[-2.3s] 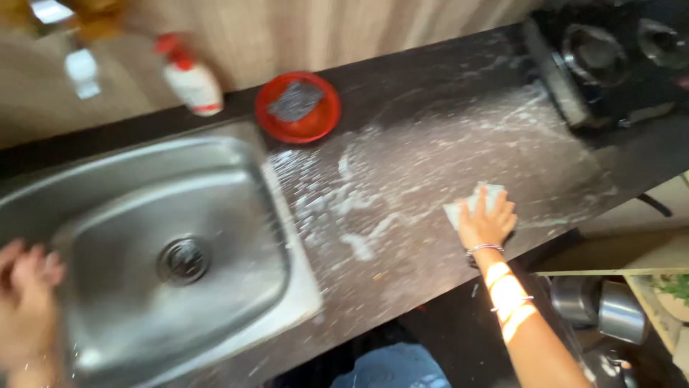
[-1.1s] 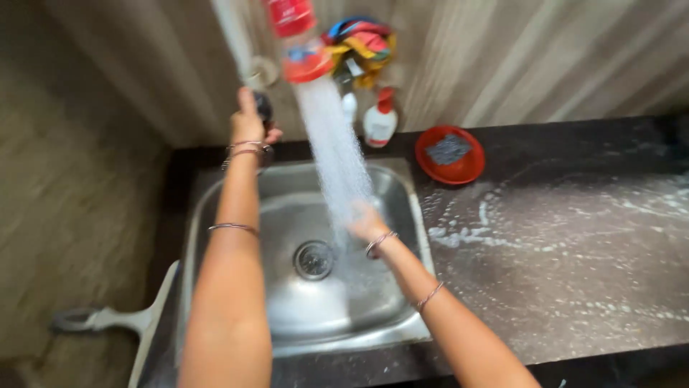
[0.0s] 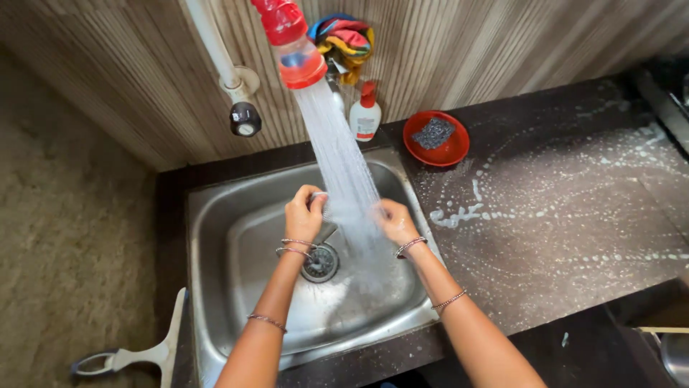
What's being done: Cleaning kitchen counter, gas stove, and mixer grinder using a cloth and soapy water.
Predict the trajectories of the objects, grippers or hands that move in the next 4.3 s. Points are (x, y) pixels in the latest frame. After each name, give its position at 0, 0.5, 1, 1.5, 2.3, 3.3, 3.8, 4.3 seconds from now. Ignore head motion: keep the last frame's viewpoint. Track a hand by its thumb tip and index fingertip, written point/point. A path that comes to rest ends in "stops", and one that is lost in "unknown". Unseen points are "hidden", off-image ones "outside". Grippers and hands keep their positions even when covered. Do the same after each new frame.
light grey cleaning cloth: (349, 213) (346, 206) (317, 210) (326, 211) (356, 222) (346, 208) (386, 235) (613, 212)
black and chrome tap knob: (245, 119) (245, 119) (245, 119) (245, 119) (250, 141) hidden hidden hidden
left hand: (323, 195)/(319, 195) (350, 198)/(354, 200) (312, 195)/(318, 191) (310, 212)/(317, 218) (258, 130)/(275, 130) (257, 274)/(237, 256) unknown
right hand: (364, 221)/(365, 215) (343, 192)/(342, 192) (308, 207)/(322, 200) (332, 172)/(344, 185) (368, 198)/(355, 198) (345, 202)/(345, 211) (386, 250)/(388, 210) (631, 211)/(631, 176)

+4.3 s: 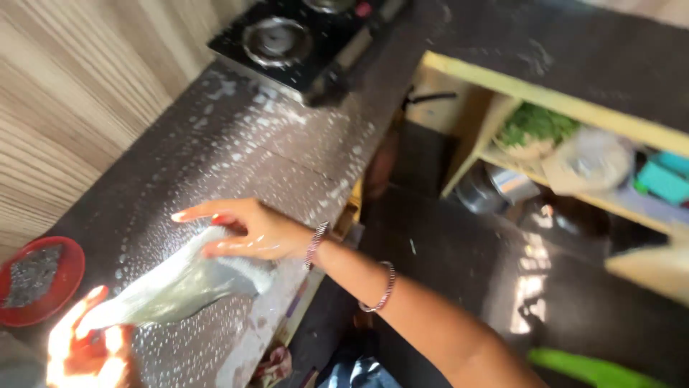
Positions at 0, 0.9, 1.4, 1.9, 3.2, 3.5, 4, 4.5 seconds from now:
light grey cleaning cloth: (183, 282) (323, 113) (350, 19) (343, 30) outside outside (371, 9) (278, 29)
right hand: (206, 259)/(181, 222) (347, 83)/(337, 79) outside (326, 48)/(311, 33) outside outside (359, 29)/(347, 14) (273, 49)/(256, 39)

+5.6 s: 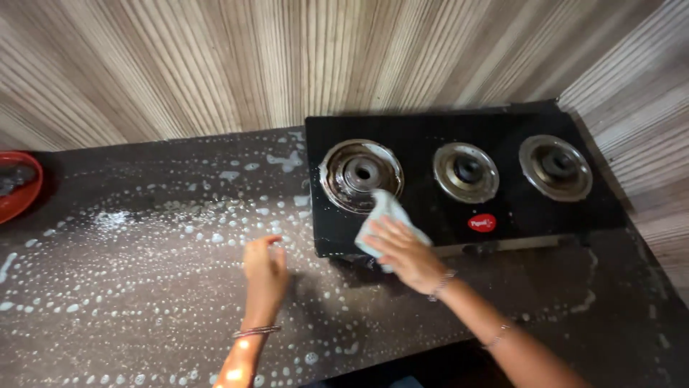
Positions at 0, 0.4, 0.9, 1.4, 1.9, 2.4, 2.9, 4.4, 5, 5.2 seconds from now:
light grey cleaning cloth: (388, 224) (453, 221) (413, 129) (490, 189) (419, 218) (583, 182) (557, 257) (237, 197) (76, 217) (105, 234)
left hand: (277, 250)/(271, 236) (346, 252)/(329, 222) (334, 249)/(324, 227) (328, 249)/(317, 224) (325, 249)/(316, 230) (314, 272)/(303, 243) (326, 267)/(317, 240) outside outside outside
right hand: (379, 256)/(364, 236) (469, 207)/(462, 195) (403, 143)/(405, 125) (484, 204)/(479, 185) (419, 242)/(413, 219) (580, 188)/(592, 178) (562, 267)/(567, 252) (221, 207)/(233, 184) (56, 232)/(72, 207) (93, 243)/(103, 219)

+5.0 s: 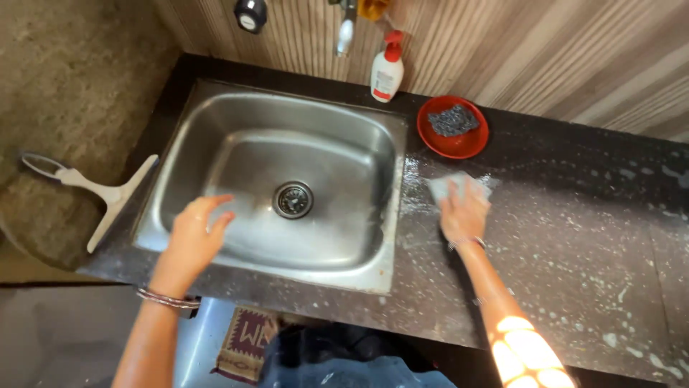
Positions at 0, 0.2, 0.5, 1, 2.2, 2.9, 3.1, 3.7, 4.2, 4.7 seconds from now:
light grey cleaning cloth: (458, 189) (462, 206) (403, 232) (406, 220) (399, 189) (404, 188) (398, 182) (347, 174) outside (324, 10)
multicoloured cloth: (374, 8) (374, 8) (374, 8) (374, 8) (374, 8) (374, 8) (374, 8) (374, 8) (374, 8) outside
black and chrome tap knob: (250, 14) (250, 14) (332, 49) (357, 77) (309, 64) stops
left hand: (231, 212)/(230, 196) (254, 136)/(248, 116) (367, 74)/(342, 42) (356, 61)/(350, 92) (399, 179)/(391, 159) (404, 170)/(407, 150) (371, 165)/(372, 157) (359, 131)/(361, 128) outside outside
right hand: (438, 198)/(446, 179) (447, 211)/(457, 192) (424, 216)/(428, 199) (403, 174)/(412, 169) (405, 157)/(399, 156) (412, 175)/(408, 167) (407, 165)/(408, 156) (351, 188)/(353, 172) (431, 131)/(424, 132) outside

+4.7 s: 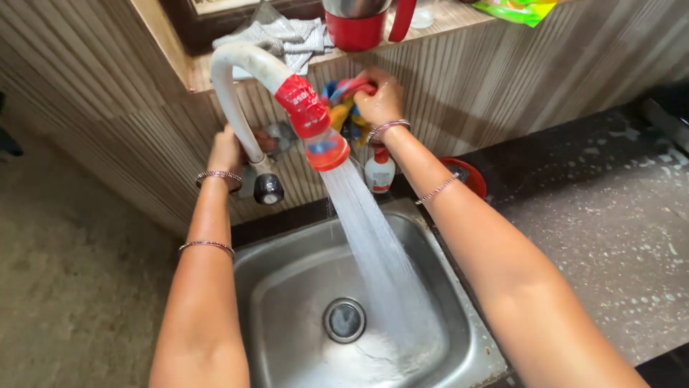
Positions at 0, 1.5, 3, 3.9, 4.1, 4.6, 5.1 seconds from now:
light grey cleaning cloth: (269, 142) (233, 199) stops
multicoloured cloth: (350, 106) (406, 294) (376, 280) (392, 344) (373, 335) (369, 323) (358, 300)
left hand: (229, 111)/(257, 131) (350, 258)/(347, 256) (323, 250)/(324, 244) (369, 287)/(361, 277) (349, 272)/(354, 273) (331, 271)/(339, 271) (324, 285)/(343, 275)
right hand: (357, 93)/(356, 88) (379, 245)/(370, 240) (329, 272)/(328, 260) (370, 271)/(374, 267) (367, 326)/(362, 312) (331, 280)/(337, 275) (354, 266)/(346, 255)

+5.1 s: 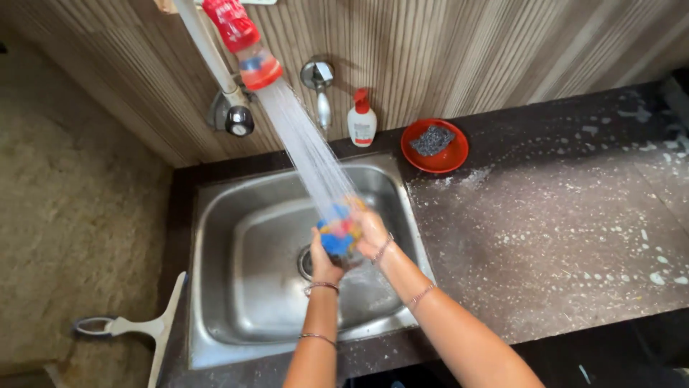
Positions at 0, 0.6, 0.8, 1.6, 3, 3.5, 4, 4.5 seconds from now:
multicoloured cloth: (340, 237) (367, 249) (352, 239) (344, 226) (333, 244) (320, 250) (523, 363) outside
left hand: (316, 228)/(336, 223) (355, 212)/(366, 214) (327, 184)/(327, 189) (269, 152)/(225, 137) (347, 258)/(343, 250) (313, 265)/(302, 243) (480, 363)/(486, 338) outside
right hand: (346, 213)/(342, 202) (365, 217)/(360, 216) (357, 213)/(343, 223) (337, 197)/(337, 207) (341, 251)/(342, 243) (332, 277)/(343, 231) outside/(558, 377) outside

